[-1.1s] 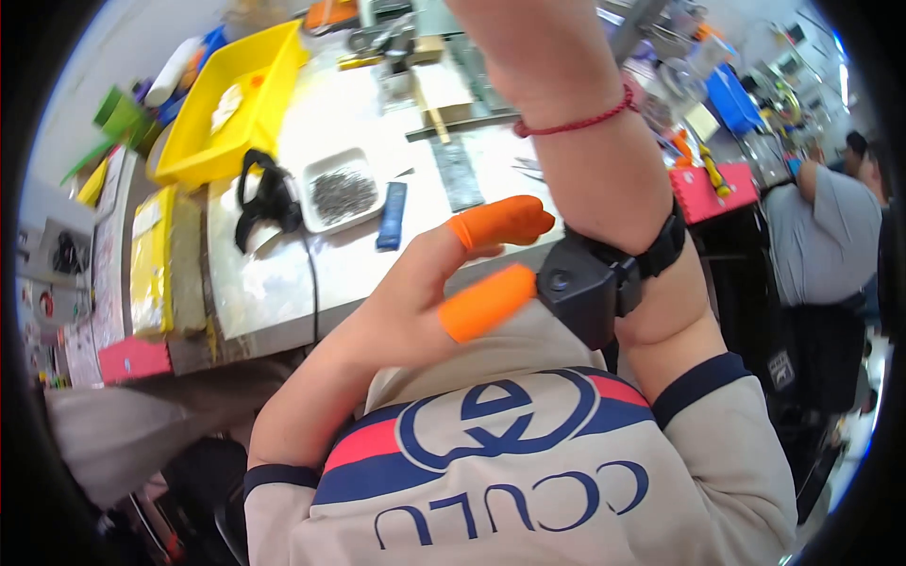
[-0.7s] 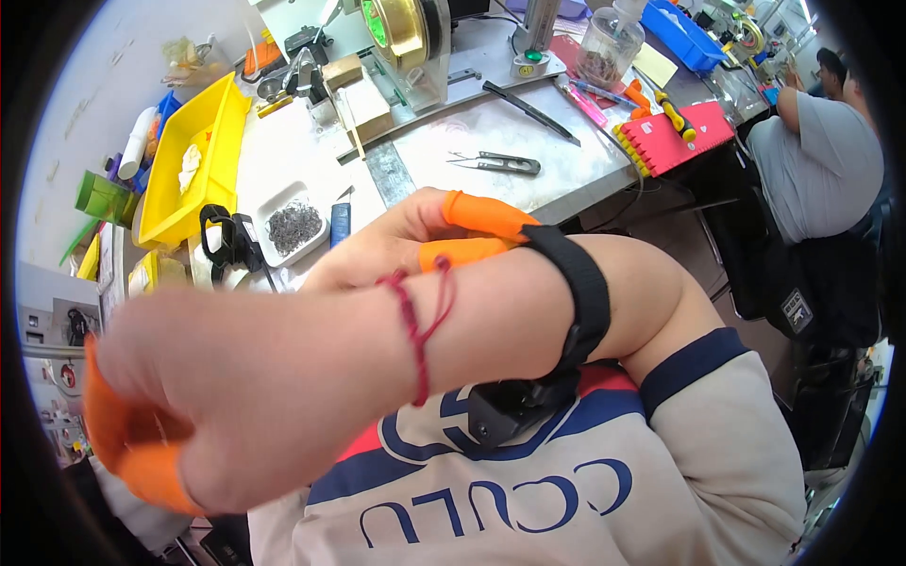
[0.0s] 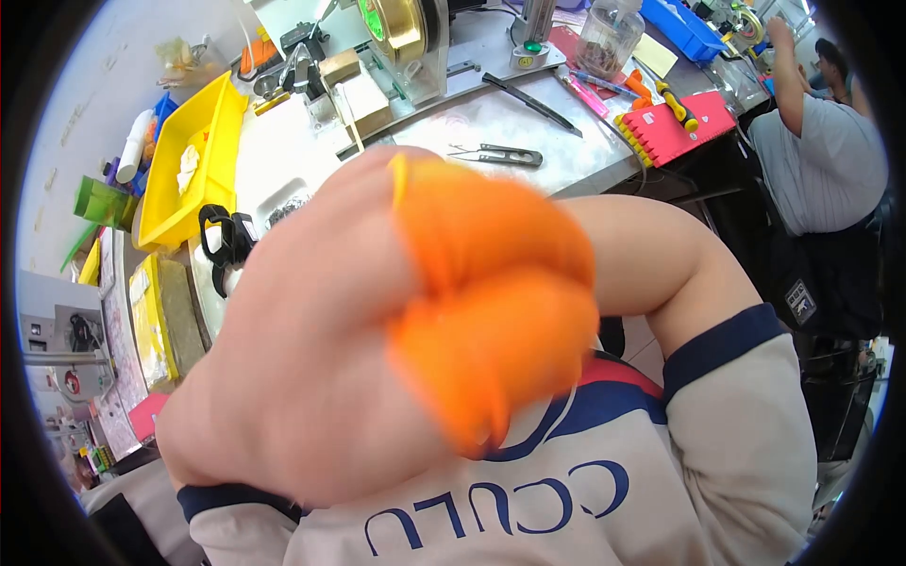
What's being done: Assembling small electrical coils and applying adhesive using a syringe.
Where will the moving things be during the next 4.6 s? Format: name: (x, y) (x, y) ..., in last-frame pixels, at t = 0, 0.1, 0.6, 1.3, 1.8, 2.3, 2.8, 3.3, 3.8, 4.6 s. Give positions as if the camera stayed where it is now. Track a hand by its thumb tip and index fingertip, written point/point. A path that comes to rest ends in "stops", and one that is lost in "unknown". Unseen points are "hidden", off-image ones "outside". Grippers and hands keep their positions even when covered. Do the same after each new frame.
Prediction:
black wrist camera with strap: (561, 301) (564, 288) (574, 254) (494, 237) (523, 296) (544, 294) (553, 250) (578, 309) hidden hidden
left hand: (508, 384)/(532, 319) (491, 414)/(528, 371) (581, 292)/(555, 192) (492, 276)/(465, 188) (530, 334)/(522, 251) (550, 332)/(548, 262) (551, 302)/(531, 222) (451, 318)/(455, 290) (391, 337)/(404, 299) (276, 299)/(208, 299)
right hand: (302, 419)/(271, 407) (286, 302)/(262, 285) outside (436, 75)/(433, 36) (519, 254)/(515, 198) (543, 312)/(516, 260) (546, 315)/(565, 239) (581, 328)/(601, 311) (576, 367)/(594, 342) (566, 177)/(570, 115)

